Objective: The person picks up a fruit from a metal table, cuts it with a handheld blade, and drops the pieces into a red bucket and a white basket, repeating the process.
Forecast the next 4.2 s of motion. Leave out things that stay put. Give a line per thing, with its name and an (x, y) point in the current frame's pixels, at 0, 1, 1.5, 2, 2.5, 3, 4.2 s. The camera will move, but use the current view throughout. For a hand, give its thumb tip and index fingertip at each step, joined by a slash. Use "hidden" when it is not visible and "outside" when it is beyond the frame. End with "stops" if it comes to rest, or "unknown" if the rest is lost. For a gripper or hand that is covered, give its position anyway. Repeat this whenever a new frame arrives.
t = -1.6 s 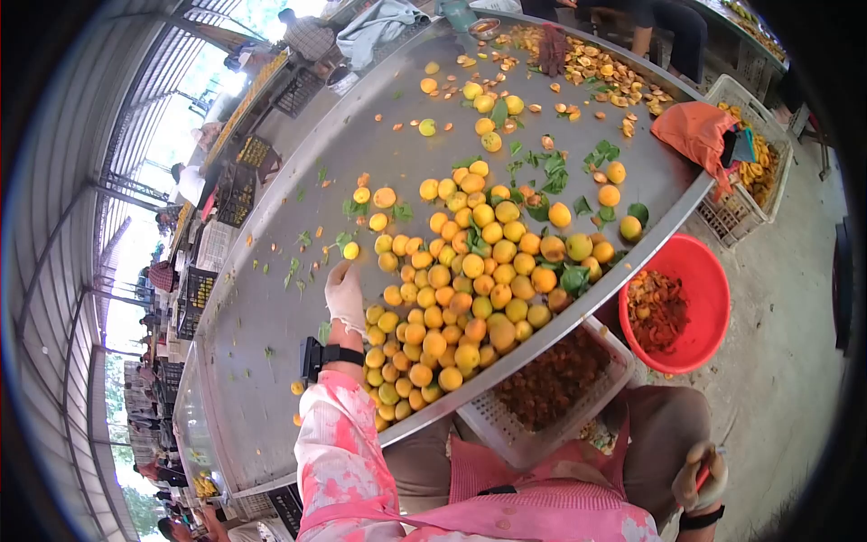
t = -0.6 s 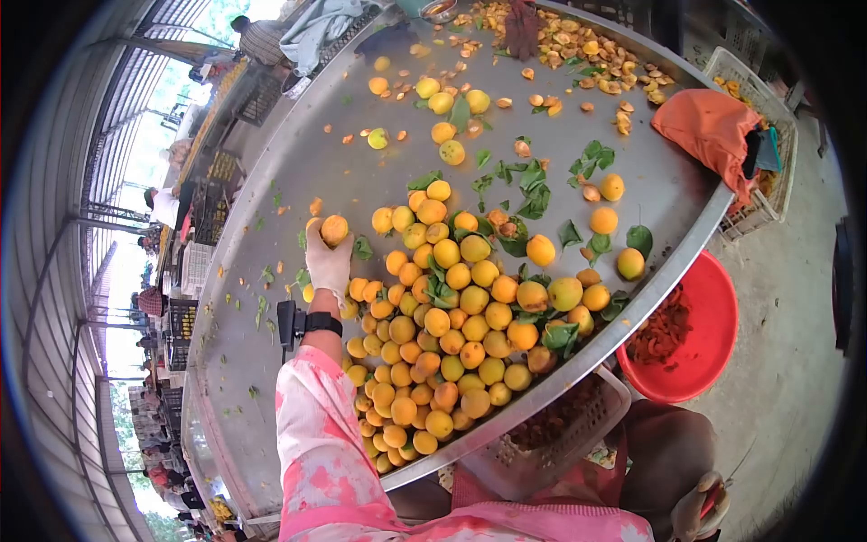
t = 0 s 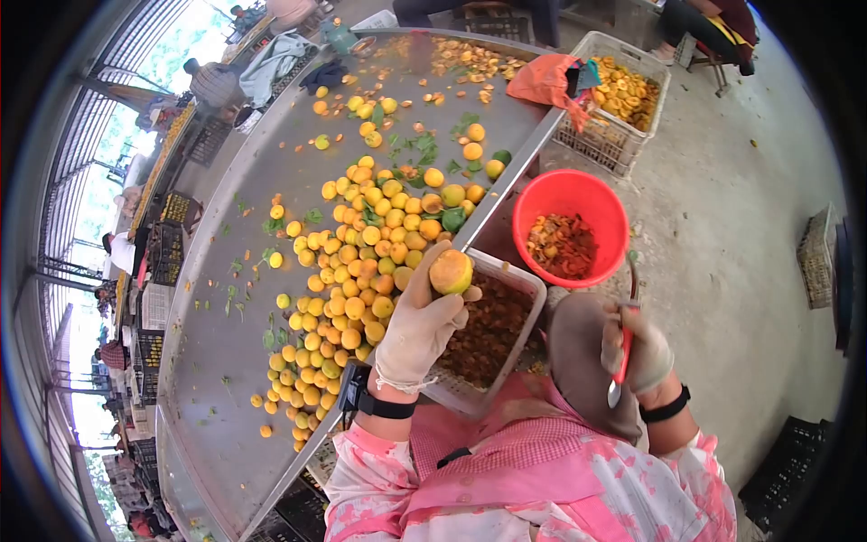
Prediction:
yellow-orange apricot: (451, 272) (552, 342) (555, 349) (546, 333) (554, 335) (508, 336) (530, 351)
curved knife with red handle: (627, 332) (597, 383) (598, 383) (624, 324) (607, 369) (614, 318) (562, 378)
left hand: (453, 298)/(447, 248) (577, 388)/(559, 336) (582, 394)/(565, 339) (568, 375)/(563, 327) (573, 375)/(567, 327) (523, 361)/(523, 333) (552, 385)/(537, 343)
right hand: (625, 309)/(603, 311) (599, 392)/(598, 348) (605, 385)/(599, 341) (619, 343)/(628, 291) (603, 379)/(612, 322) (613, 329)/(609, 296) (576, 405)/(569, 355)

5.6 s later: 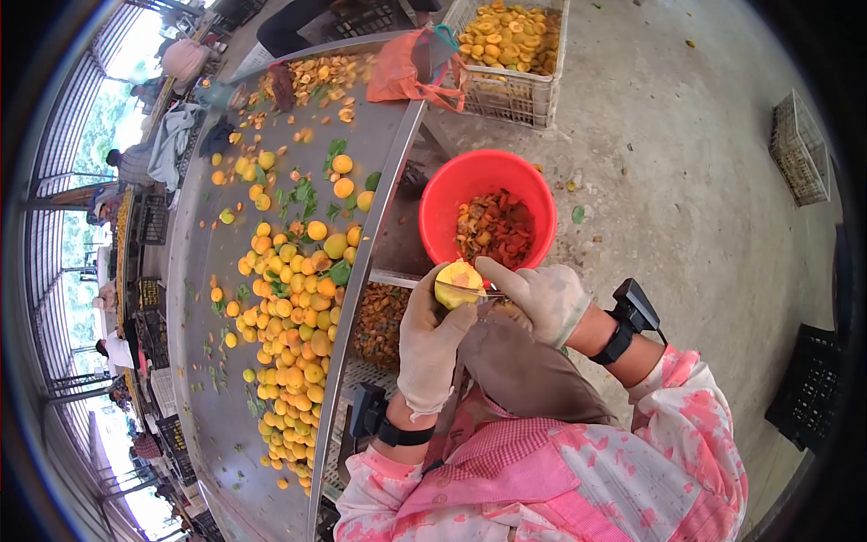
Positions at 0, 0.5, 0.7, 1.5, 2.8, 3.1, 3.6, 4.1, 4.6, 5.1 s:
yellow-orange apricot: (458, 285) (450, 289) (446, 281) (456, 286) (465, 297) (455, 319) (404, 406) (363, 467) (372, 463) (405, 455)
curved knife with red handle: (488, 293) (509, 264) (513, 251) (503, 263) (510, 268) (506, 304) (461, 392) (403, 464) (399, 471) (440, 435)
left hand: (467, 304)/(455, 265) (456, 307)/(456, 277) (452, 297)/(449, 266) (449, 302)/(453, 277) (478, 317)/(459, 273) (466, 338)/(445, 292) (425, 422)/(397, 378) (352, 485)/(361, 437) (393, 484)/(374, 450) (423, 477)/(417, 449)
right hand: (506, 314)/(488, 258) (511, 276)/(496, 236) (516, 263)/(507, 223) (509, 275)/(494, 237) (516, 287)/(505, 251) (511, 325)/(492, 296) (470, 418)/(448, 388) (403, 477)/(382, 448) (414, 471)/(382, 455) (459, 435)/(435, 420)

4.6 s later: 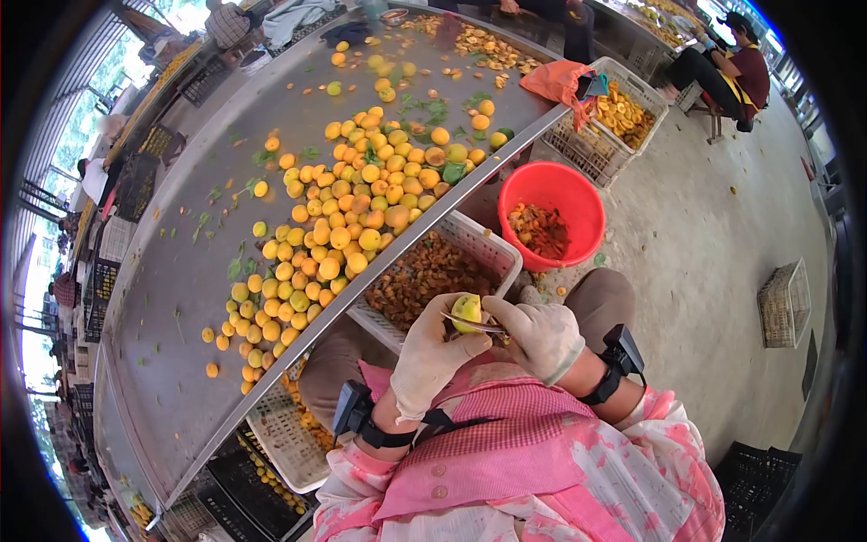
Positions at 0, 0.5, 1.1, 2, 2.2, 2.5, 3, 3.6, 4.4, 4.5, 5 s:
yellow-orange apricot: (466, 313) (507, 313) (553, 310) (536, 313) (537, 315) (543, 320) (541, 328) (529, 315) (504, 352) (504, 354) (510, 360)
curved knife with red handle: (493, 329) (529, 316) (594, 253) (556, 319) (554, 317) (557, 319) (557, 321) (577, 285) (537, 323) (532, 327) (526, 330)
left hand: (485, 340)/(471, 301) (524, 338)/(514, 315) (565, 335)/(566, 293) (553, 341)/(538, 295) (554, 342)/(541, 299) (557, 343)/(548, 311) (553, 350)/(547, 323) (548, 345)/(523, 287) (514, 378)/(508, 323) (513, 379)/(505, 324) (530, 382)/(508, 327)
right hand: (506, 336)/(492, 300) (543, 323)/(535, 296) (590, 271)/(596, 257) (569, 322)/(561, 286) (567, 320)/(559, 285) (570, 315)/(563, 290) (571, 320)/(563, 296) (573, 304)/(567, 277) (552, 342)/(520, 300) (545, 349)/(516, 306) (538, 335)/(504, 340)

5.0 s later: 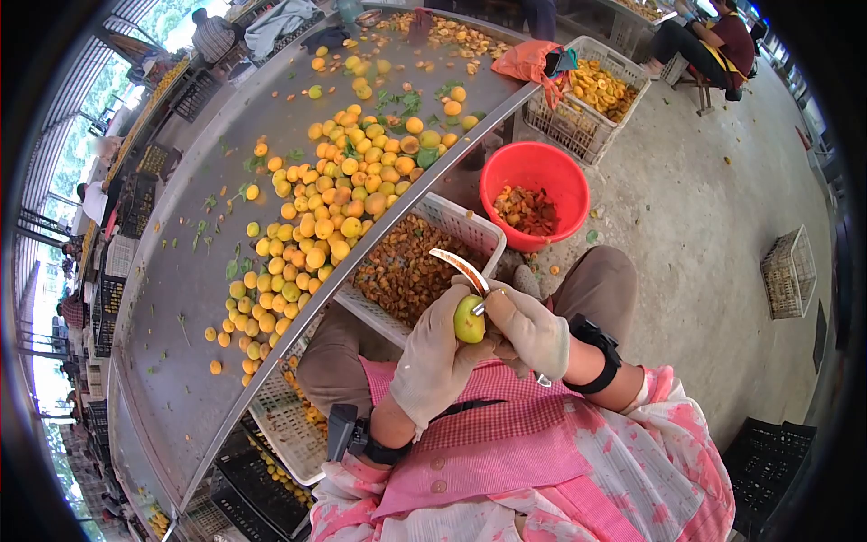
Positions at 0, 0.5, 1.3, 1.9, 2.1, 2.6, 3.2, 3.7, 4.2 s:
yellow-orange apricot: (469, 320) (474, 313) (446, 306) (452, 311) (465, 308) (448, 308) (423, 303) (434, 299) (440, 301)
curved knife with red handle: (484, 290) (493, 302) (497, 305) (489, 317) (487, 312) (479, 313) stops
left hand: (493, 343)/(464, 286) (493, 332)/(475, 282) (453, 332)/(442, 275) (464, 337)/(451, 278) (468, 333)/(467, 276) (457, 329)/(455, 281) (436, 325)/(432, 277) (419, 317)/(443, 270) (439, 316)/(435, 272)
right hand: (493, 292)/(467, 303) (500, 290)/(482, 327) (497, 327)/(484, 298) (485, 341)/(480, 307) (485, 335)/(478, 305) (472, 334)/(469, 303) (474, 339)/(464, 293) (475, 339)/(464, 296) (475, 334)/(471, 295)

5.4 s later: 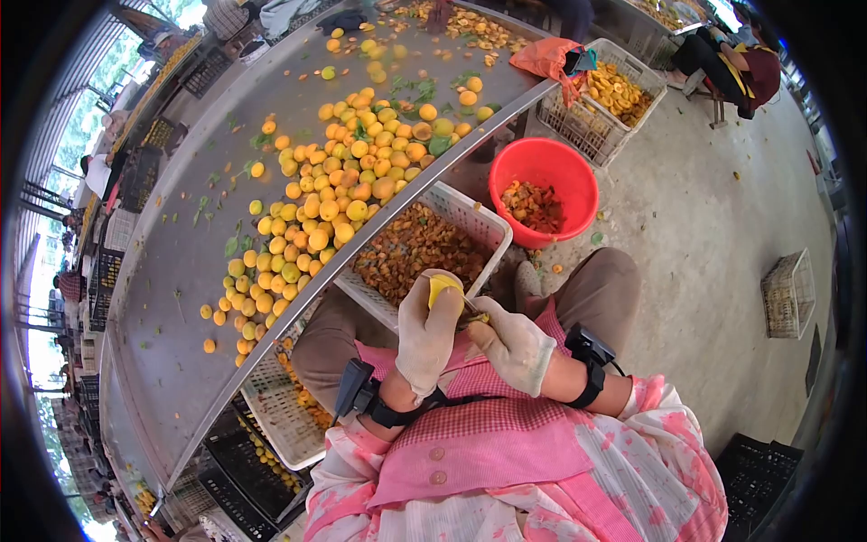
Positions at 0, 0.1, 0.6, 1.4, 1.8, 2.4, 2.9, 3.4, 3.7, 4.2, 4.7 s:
yellow-orange apricot: (444, 290) (443, 290) (454, 283) (454, 294) (463, 295) (465, 313) (466, 342) (477, 367) (475, 358) (475, 366) (478, 387)
curved knife with red handle: (471, 310) (469, 308) (478, 299) (476, 307) (478, 297) (488, 317) (491, 345) (503, 369) (501, 360) (502, 368) (503, 387)
left hand: (453, 295)/(460, 291) (450, 292)/(461, 288) (458, 283)/(469, 274) (458, 307)/(465, 284) (475, 314)/(475, 299) (470, 328)/(468, 300) (487, 362)/(473, 315) (500, 394)/(486, 347) (502, 389)/(492, 344) (512, 395)/(483, 334) (494, 413)/(490, 360)
right hand: (470, 330)/(469, 307) (468, 330)/(470, 307) (476, 313)/(477, 300) (473, 325)/(479, 272) (473, 318)/(479, 276) (473, 339)/(456, 283) (465, 365)/(441, 316) (483, 398)/(449, 353) (486, 393)/(447, 345) (475, 394)/(443, 319) (475, 410)/(448, 371)

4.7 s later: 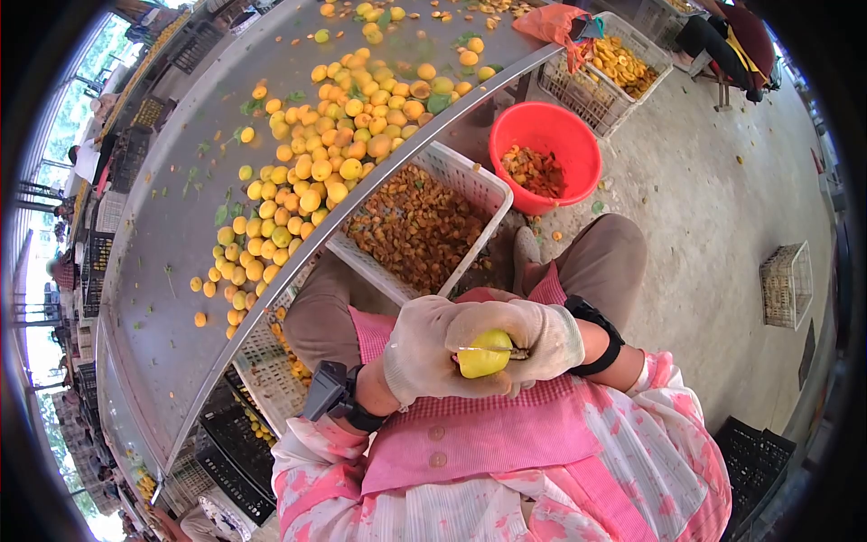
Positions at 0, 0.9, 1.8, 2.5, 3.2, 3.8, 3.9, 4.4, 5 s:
yellow-orange apricot: (484, 352) (471, 280) (456, 310) (471, 338) (458, 291) (460, 280) (457, 279) (457, 278) (434, 293)
curved knife with red handle: (511, 352) (491, 293) (474, 321) (496, 346) (484, 311) (484, 295) (484, 294) (479, 286) (473, 297)
left hand: (501, 382)/(496, 323) (493, 306)/(475, 281) (488, 329)/(466, 297) (501, 356)/(485, 316) (478, 309)/(462, 291) (466, 303)/(449, 267) (467, 302)/(448, 267) (455, 303)/(450, 252) (453, 323)/(445, 260)
right hand: (480, 378)/(450, 334) (477, 326)/(461, 239) (463, 337)/(425, 277) (483, 372)/(441, 324) (471, 331)/(450, 248) (464, 324)/(462, 250) (463, 322)/(458, 255) (462, 321)/(454, 248) (452, 333)/(445, 260)

